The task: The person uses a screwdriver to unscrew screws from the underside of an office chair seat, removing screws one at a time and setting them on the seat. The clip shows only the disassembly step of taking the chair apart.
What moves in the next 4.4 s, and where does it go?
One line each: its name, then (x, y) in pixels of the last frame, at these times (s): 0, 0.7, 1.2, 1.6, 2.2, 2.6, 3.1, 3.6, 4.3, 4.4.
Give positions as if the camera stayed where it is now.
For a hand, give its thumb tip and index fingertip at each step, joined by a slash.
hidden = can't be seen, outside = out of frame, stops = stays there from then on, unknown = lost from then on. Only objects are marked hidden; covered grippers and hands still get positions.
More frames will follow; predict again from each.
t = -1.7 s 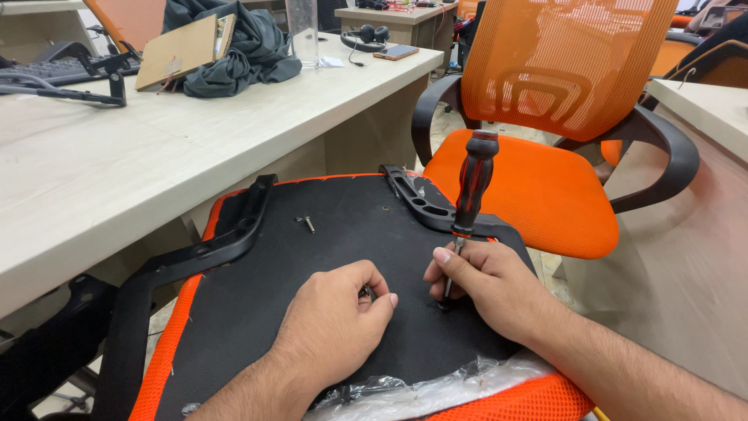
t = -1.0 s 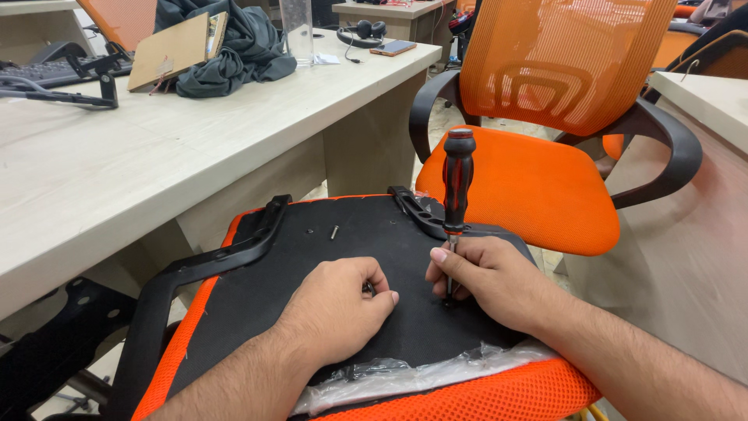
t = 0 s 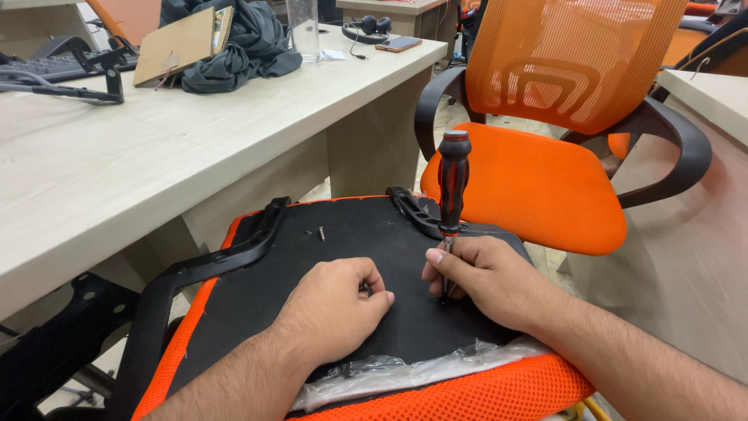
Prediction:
red and black screwdriver: (451, 207) (450, 205) (448, 204) (448, 204) (461, 199) (463, 202) (465, 203) (482, 203) (475, 200) (470, 200)
dark screw with washer: (443, 303) (443, 301) (441, 301) (442, 301) (449, 300) (449, 302) (453, 303) stops
handful of dark screws: (363, 287) (364, 288) (363, 289) (365, 288) (371, 288) (371, 292) (376, 291) (386, 295) stops
left hand: (389, 302)/(376, 307) (388, 301)/(376, 308) (388, 302)/(375, 306) (388, 301)/(376, 307) (396, 301)/(381, 306) (395, 306)/(383, 309) (400, 303)/(385, 306) (413, 309)/(397, 314) (412, 305)/(393, 311) (412, 303)/(393, 308)
right hand: (433, 254)/(433, 283) (431, 251)/(429, 280) (431, 252)/(431, 281) (431, 252)/(429, 281) (441, 249)/(437, 277) (441, 249)/(437, 280) (444, 250)/(441, 279) (458, 246)/(451, 275) (448, 249)/(446, 276) (438, 257)/(449, 282)

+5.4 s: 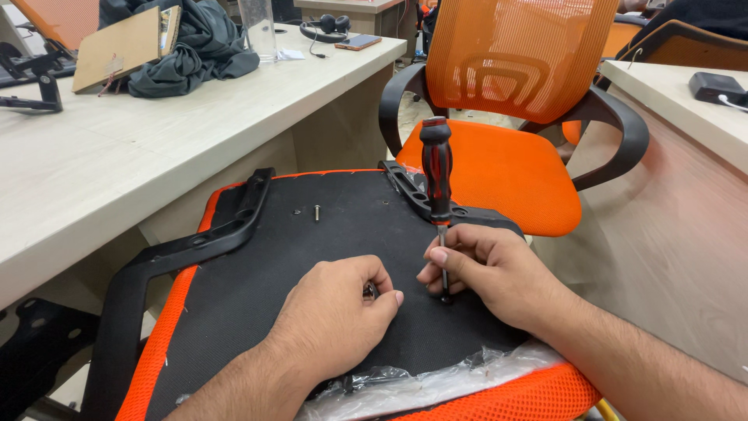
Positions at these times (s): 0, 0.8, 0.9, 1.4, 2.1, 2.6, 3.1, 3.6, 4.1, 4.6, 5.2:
red and black screwdriver: (439, 199) (456, 202) (457, 203) (453, 209) (456, 208) (442, 207) stops
handful of dark screws: (369, 290) (370, 290) (369, 290) (365, 284) (354, 283) (356, 282) (353, 283) stops
left hand: (400, 300)/(383, 310) (400, 300)/(383, 308) (400, 301)/(383, 309) (398, 285)/(381, 297) (369, 281)/(374, 291) (377, 275)/(376, 288) (375, 277)/(373, 290) stops

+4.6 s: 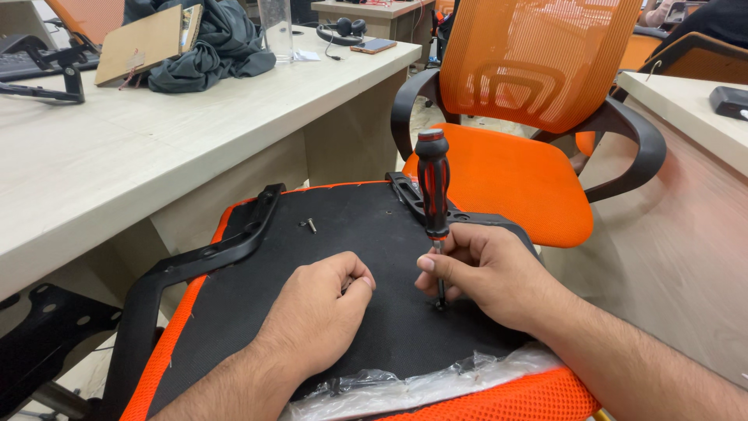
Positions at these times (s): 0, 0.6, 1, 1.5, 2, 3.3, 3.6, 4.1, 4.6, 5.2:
red and black screwdriver: (436, 207) (441, 207) (448, 204) (442, 207) (456, 207) (455, 207) (444, 207) (453, 208) (448, 207) (469, 209)
handful of dark screws: (346, 285) (348, 284) (348, 287) (345, 284) (345, 285) (340, 285) (339, 285) (339, 285) (342, 287) (333, 278)
left hand: (368, 280)/(366, 294) (372, 279)/(369, 294) (372, 281)/(368, 293) (369, 281)/(365, 294) (369, 279)/(365, 294) (366, 279)/(360, 294) (365, 280)/(359, 296) (367, 279)/(358, 295) (367, 280)/(361, 297) (358, 268)/(349, 279)
right hand: (427, 262)/(432, 271) (425, 257)/(433, 271) (431, 252)/(425, 238) (428, 255)/(429, 262) (454, 223)/(433, 225) (454, 221)/(433, 220) (443, 228)/(434, 225) (435, 230)/(432, 226) (440, 226)/(434, 215) (462, 221)/(440, 229)

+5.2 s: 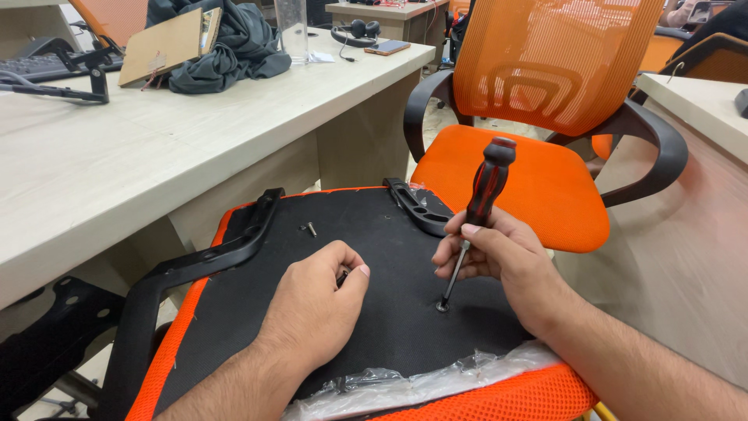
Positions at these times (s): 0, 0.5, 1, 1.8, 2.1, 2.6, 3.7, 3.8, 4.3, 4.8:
red and black screwdriver: (479, 210) (480, 210) (440, 208) (447, 207) (449, 209) (453, 208) (440, 210) (440, 211) (450, 210) (449, 208)
left hand: (367, 267)/(358, 278) (369, 274)/(363, 288) (370, 272)/(362, 286) (372, 272)/(362, 286) (372, 273)/(363, 289) (379, 274)/(369, 290) (374, 278)/(366, 291) (375, 279)/(365, 291) (371, 283)/(367, 292) (380, 278)/(372, 289)
right hand: (472, 222)/(450, 229) (457, 220)/(448, 236) (430, 261)/(428, 276) (438, 259)/(432, 256) (432, 258)/(434, 266) (439, 259)/(438, 252) (433, 264)/(434, 263) (436, 262)/(436, 252) (437, 262)/(440, 262) (437, 266)/(436, 261)

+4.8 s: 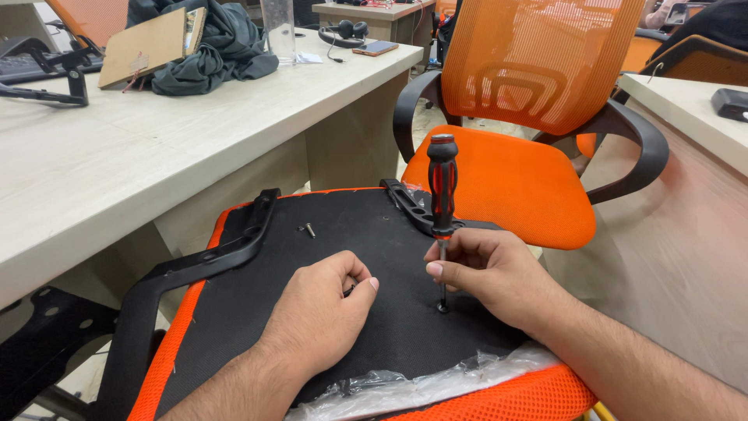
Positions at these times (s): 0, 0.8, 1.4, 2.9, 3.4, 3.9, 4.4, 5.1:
red and black screwdriver: (443, 210) (437, 211) (436, 210) (414, 216) (436, 209) stops
right hand: (432, 268)/(431, 264) (434, 265)/(430, 263) (423, 263)/(421, 256) (420, 266)/(421, 257) (428, 260)/(425, 261) (434, 262)/(426, 252) stops

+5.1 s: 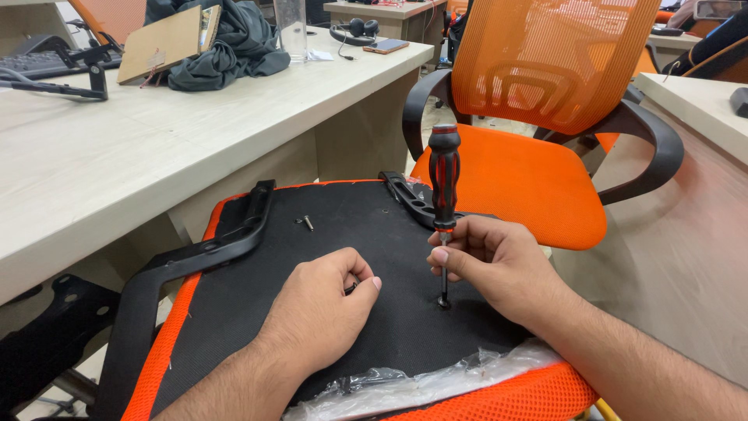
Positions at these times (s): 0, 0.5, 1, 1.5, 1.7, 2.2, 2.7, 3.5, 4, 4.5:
right hand: (438, 254)/(434, 247) (436, 251)/(438, 254) (433, 261)/(434, 262) (439, 252)/(438, 254) (441, 247)/(434, 248) (441, 253)/(440, 252) (446, 253)/(442, 246) (441, 252)/(450, 255) (444, 254)/(441, 261) (442, 245)/(438, 261)

